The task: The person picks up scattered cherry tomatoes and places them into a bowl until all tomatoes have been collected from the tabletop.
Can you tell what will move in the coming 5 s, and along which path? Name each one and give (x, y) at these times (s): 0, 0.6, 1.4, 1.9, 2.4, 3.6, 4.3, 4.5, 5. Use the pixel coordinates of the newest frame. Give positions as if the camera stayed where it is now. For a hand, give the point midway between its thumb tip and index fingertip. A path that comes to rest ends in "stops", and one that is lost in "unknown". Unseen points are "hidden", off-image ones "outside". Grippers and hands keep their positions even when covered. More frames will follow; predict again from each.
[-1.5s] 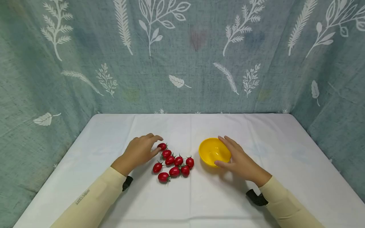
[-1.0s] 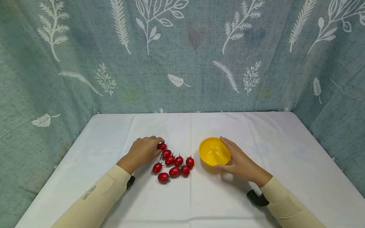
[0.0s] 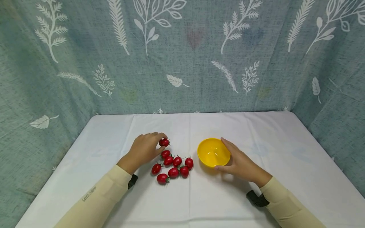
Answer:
red cherry tomato: (164, 142) (183, 140) (208, 151) (206, 156) (207, 158) (207, 159) (208, 162) stops
left hand: (159, 144) (177, 141) (201, 152) (200, 157) (201, 159) (202, 155) (181, 144) (175, 142) (163, 147)

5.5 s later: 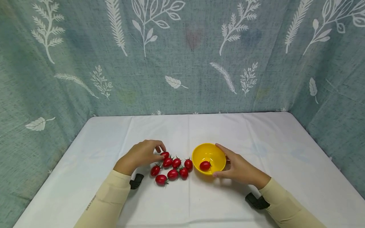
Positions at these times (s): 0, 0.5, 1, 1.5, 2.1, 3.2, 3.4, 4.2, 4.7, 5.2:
red cherry tomato: (165, 155) (164, 156) (163, 154) (167, 148) (177, 148) (204, 155) (204, 156) (205, 159) stops
left hand: (158, 156) (157, 157) (158, 156) (162, 150) (172, 149) (197, 156) (198, 157) (199, 159) (199, 157) (182, 147)

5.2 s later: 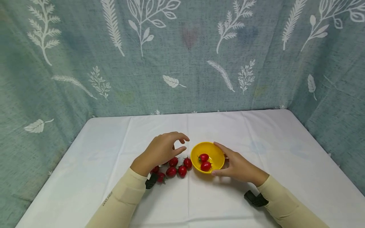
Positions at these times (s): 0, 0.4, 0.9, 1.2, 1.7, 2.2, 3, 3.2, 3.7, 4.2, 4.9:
red cherry tomato: (165, 160) (165, 160) (165, 160) (165, 160) (165, 160) (169, 158) (181, 153) (184, 152) (192, 153) (197, 160) (198, 163)
left hand: (180, 146) (167, 143) (158, 154) (158, 158) (158, 160) (163, 158) (176, 154) (179, 153) (187, 154) (192, 161) (192, 162)

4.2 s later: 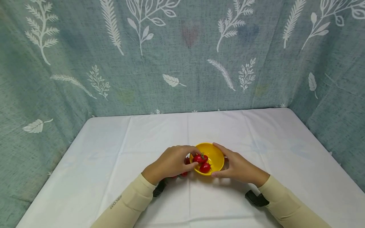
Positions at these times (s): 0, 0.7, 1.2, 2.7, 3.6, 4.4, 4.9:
left hand: (192, 160) (192, 162) (193, 163) (180, 155) (182, 160) (182, 163) (183, 164)

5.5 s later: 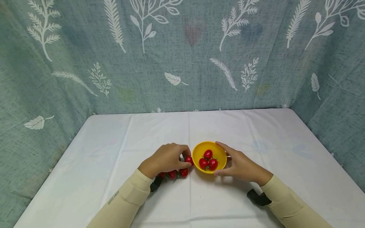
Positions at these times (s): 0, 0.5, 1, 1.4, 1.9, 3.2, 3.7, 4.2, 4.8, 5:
red cherry tomato: (189, 161) (187, 156) (188, 147) (192, 147) (197, 152) (200, 161) stops
left hand: (184, 162) (182, 157) (181, 148) (186, 148) (190, 153) (194, 162) (193, 159) (188, 153) (174, 155) (173, 157)

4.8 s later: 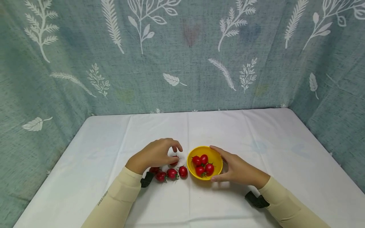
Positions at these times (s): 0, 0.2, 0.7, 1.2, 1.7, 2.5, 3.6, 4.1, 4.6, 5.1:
red cherry tomato: (174, 161) (174, 161) (175, 160) (175, 159) (179, 155) (184, 149) (193, 161) (194, 164) (195, 166) (196, 167)
left hand: (173, 156) (171, 157) (171, 161) (171, 160) (175, 156) (180, 149) (189, 161) (189, 164) stops

